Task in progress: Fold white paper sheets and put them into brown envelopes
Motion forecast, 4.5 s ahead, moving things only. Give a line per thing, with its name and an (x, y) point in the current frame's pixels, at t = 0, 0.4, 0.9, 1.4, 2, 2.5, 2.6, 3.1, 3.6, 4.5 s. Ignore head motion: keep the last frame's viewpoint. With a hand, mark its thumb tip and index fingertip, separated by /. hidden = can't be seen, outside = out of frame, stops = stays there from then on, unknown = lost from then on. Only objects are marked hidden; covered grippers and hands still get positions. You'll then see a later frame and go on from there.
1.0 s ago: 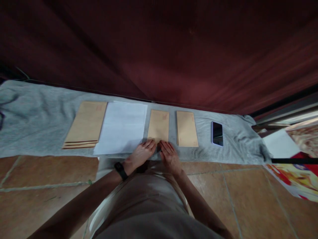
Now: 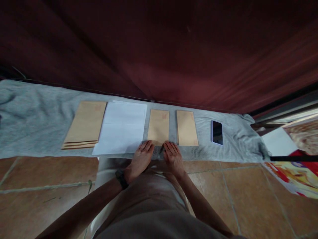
left hand: (149, 152)/(154, 147) (150, 154)/(156, 146) (155, 154)/(158, 146) (154, 153)/(159, 145) (154, 153)/(157, 145) (153, 154)/(159, 145) (152, 153)/(157, 145) (166, 140)/(167, 130) (166, 130)/(169, 123) (163, 128)/(165, 119)
right hand: (164, 153)/(163, 144) (159, 156)/(157, 146) (160, 155)/(158, 145) (158, 153)/(157, 143) (162, 154)/(162, 144) (157, 155)/(157, 144) (157, 155)/(158, 144) (161, 154)/(161, 145) stops

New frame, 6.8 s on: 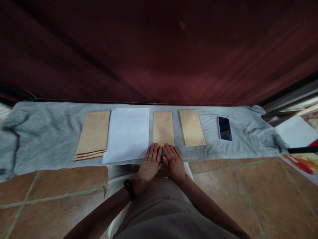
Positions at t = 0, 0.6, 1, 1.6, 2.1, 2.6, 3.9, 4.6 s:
left hand: (161, 163)/(161, 148) (161, 161)/(161, 148) (163, 154)/(165, 143) (169, 131)/(172, 124) (169, 152)/(172, 140) (166, 163)/(167, 146) (162, 162)/(162, 147) (162, 163)/(161, 147)

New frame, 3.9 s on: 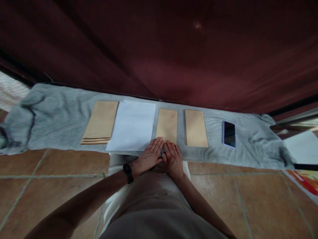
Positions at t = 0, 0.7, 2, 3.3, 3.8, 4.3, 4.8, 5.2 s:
left hand: (162, 158)/(164, 143) (161, 158)/(163, 143) (160, 141)/(159, 129) (166, 137)/(165, 139) (174, 142)/(173, 138) (165, 142)/(162, 140) (161, 141)/(160, 140) (158, 139)/(158, 138)
right hand: (164, 154)/(164, 144) (166, 155)/(167, 145) (166, 153)/(165, 143) (172, 145)/(168, 138) (180, 139)/(178, 138) (176, 144)/(177, 147) (173, 151)/(169, 144) (167, 154)/(165, 144)

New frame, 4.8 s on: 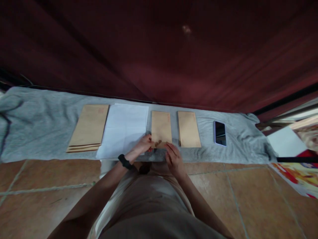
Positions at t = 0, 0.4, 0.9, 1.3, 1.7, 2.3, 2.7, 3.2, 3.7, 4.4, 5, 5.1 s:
brown envelope: (161, 128) (161, 129) (161, 129) (161, 129) (161, 129) (161, 129) (161, 129) (161, 129) (161, 129) (170, 125) (190, 128) (189, 128)
left hand: (155, 144)/(154, 143) (152, 142)/(152, 141) (166, 126)/(167, 118) (167, 131)/(171, 125) (165, 140)/(172, 136) (166, 152)/(172, 143) (164, 161)/(169, 146) (159, 165)/(162, 148) (154, 152)/(155, 142) (165, 144)/(160, 132) (182, 142)/(180, 133) (181, 143)/(180, 133)
right hand: (167, 154)/(163, 147) (162, 157)/(159, 147) (162, 156)/(159, 146) (162, 156)/(159, 147) (163, 157)/(159, 148) (169, 158)/(164, 150) (169, 157)/(165, 149) (169, 156)/(167, 146) (171, 150)/(171, 142) (181, 144)/(180, 137) (200, 143)/(198, 139) (200, 144)/(198, 139)

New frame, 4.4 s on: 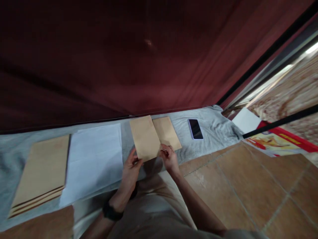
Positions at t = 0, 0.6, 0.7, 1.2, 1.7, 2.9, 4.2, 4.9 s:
brown envelope: (146, 137) (167, 133) stops
left hand: (145, 159)/(138, 148) (163, 150)/(160, 141) (163, 151)/(160, 141) (165, 156)/(164, 144) (165, 153)/(165, 144) (163, 133)/(161, 125) (130, 177)/(118, 163) (111, 185)/(115, 174)
right hand: (162, 152)/(159, 146) (180, 145)/(178, 142) (181, 145)/(178, 142) (177, 150)/(178, 141) (178, 148)/(177, 142) (174, 132)/(172, 130) (149, 152)/(145, 147) (124, 165)/(121, 160)

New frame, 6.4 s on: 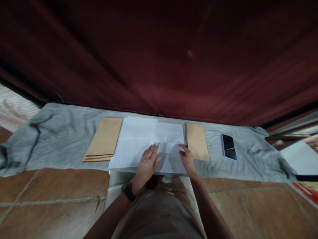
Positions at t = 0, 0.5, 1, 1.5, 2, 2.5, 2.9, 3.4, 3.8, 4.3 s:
left hand: (159, 158)/(158, 147) (155, 158)/(155, 149) (161, 155)/(163, 145) (172, 143)/(174, 135) (168, 131)/(169, 124) (169, 165)/(172, 155) (161, 172)/(170, 165) (155, 170)/(161, 169) (151, 165)/(153, 164) (154, 149)/(153, 148)
right hand: (180, 152)/(178, 146) (181, 152)/(178, 145) (173, 155)/(173, 145) (168, 160)/(170, 149) (168, 159)/(170, 148) (174, 158)/(174, 147) (173, 158)/(172, 148) (180, 175)/(174, 166) (183, 165)/(179, 162) (181, 150)/(179, 152)

